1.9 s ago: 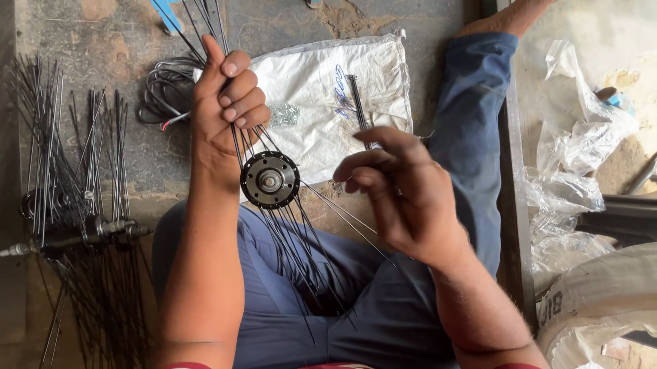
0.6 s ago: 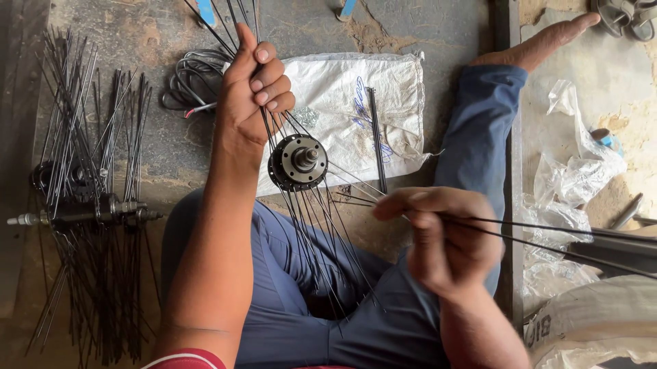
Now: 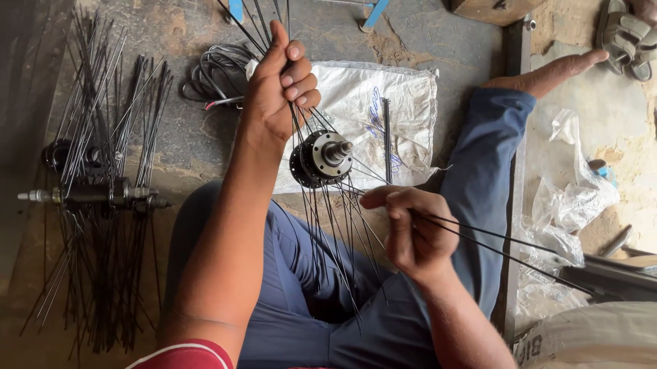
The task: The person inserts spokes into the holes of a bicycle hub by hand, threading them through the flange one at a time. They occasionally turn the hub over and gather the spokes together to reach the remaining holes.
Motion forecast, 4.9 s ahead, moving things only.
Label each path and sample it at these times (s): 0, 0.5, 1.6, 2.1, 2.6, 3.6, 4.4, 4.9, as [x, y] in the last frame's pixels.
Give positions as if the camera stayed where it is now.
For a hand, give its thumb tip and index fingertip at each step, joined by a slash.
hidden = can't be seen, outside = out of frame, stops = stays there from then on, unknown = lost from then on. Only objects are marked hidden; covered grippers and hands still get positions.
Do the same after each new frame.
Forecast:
black bicycle hub with spokes: [322, 159] [323, 155] [321, 162] [322, 161] [360, 182] [375, 146] [457, 343] outside
pair of black spokes: [462, 230] [450, 211] [401, 189] [406, 185] [457, 214] hidden hidden hidden
left hand: [268, 25]/[290, 58] [265, 23]/[291, 56] [270, 28]/[289, 61] [282, 23]/[286, 53] outside/[343, 40] outside/[269, 5] outside outside
right hand: [401, 203]/[399, 201] [393, 191]/[395, 189] [419, 258]/[410, 220] unknown

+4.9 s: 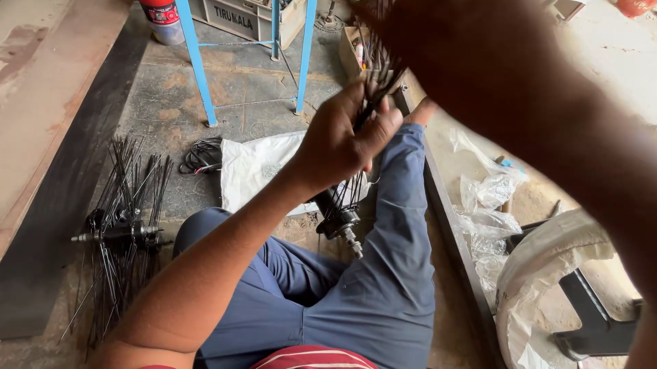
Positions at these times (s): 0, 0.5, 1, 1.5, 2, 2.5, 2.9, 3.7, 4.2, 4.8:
black bicycle hub with spokes: [334, 210] [341, 187] [287, 183] [262, 194] [265, 191] stops
black spoke: hidden hidden hidden hidden [338, 168] hidden hidden [326, 138] stops
black spoke: hidden hidden hidden hidden hidden hidden hidden [311, 140] [324, 140] [310, 151]
left hand: [396, 116]/[386, 110] [353, 51]/[354, 67] [254, 102]/[259, 113] [233, 123]/[239, 133] [235, 124]/[240, 133] [227, 120]/[234, 130] [226, 126]/[234, 135] stops
right hand: [419, 58]/[412, 30] [332, 201]/[311, 190] [333, 213]/[301, 241] [340, 263]/[335, 252] [343, 173]/[347, 174] [363, 124]/[366, 129] [387, 136]/[376, 140] [324, 147]/[321, 143] [324, 142]/[319, 150] [292, 157]/[286, 154]

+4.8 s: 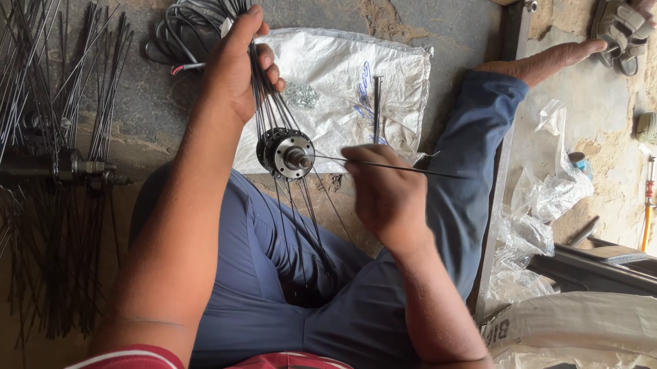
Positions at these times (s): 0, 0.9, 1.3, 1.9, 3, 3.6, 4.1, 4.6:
black bicycle hub with spokes: [286, 153] [296, 144] [298, 145] [301, 154] [346, 159] [288, 147] [280, 131] [290, 130]
black spoke: [435, 150] [452, 182] [450, 188] [364, 154] hidden hidden hidden hidden
black spoke: [393, 167] [376, 152] [380, 146] hidden hidden hidden hidden hidden
pair of black spokes: hidden hidden hidden hidden hidden hidden [394, 145] [459, 175]
left hand: [254, 12]/[263, 32] [246, 8]/[256, 31] [248, 10]/[259, 29] [258, 10]/[271, 29] outside outside/[235, 28] outside/[209, 1] unknown
right hand: [358, 160]/[349, 152] [404, 177]/[410, 174] [394, 181]/[403, 172] [368, 162]/[367, 126] [332, 155]/[305, 135] [369, 145]/[369, 140] [403, 122]/[402, 122] [515, 173]/[537, 163]

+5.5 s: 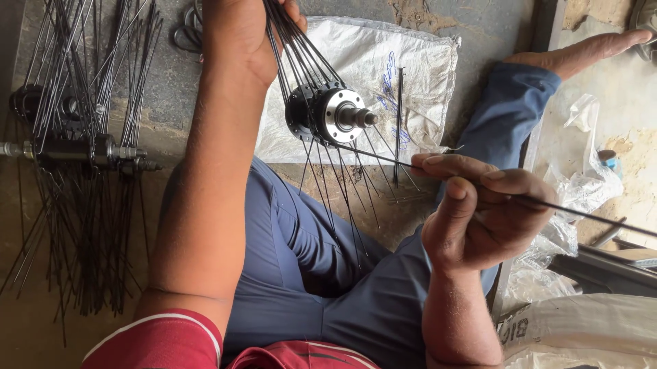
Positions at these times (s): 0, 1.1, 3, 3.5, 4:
pair of black spokes: [493, 191] [459, 184] [532, 162] [519, 156] hidden
right hand: [463, 176]/[493, 172] [441, 178]/[464, 165] [515, 160]/[520, 155] [500, 156]/[484, 153] [466, 160]/[513, 111]

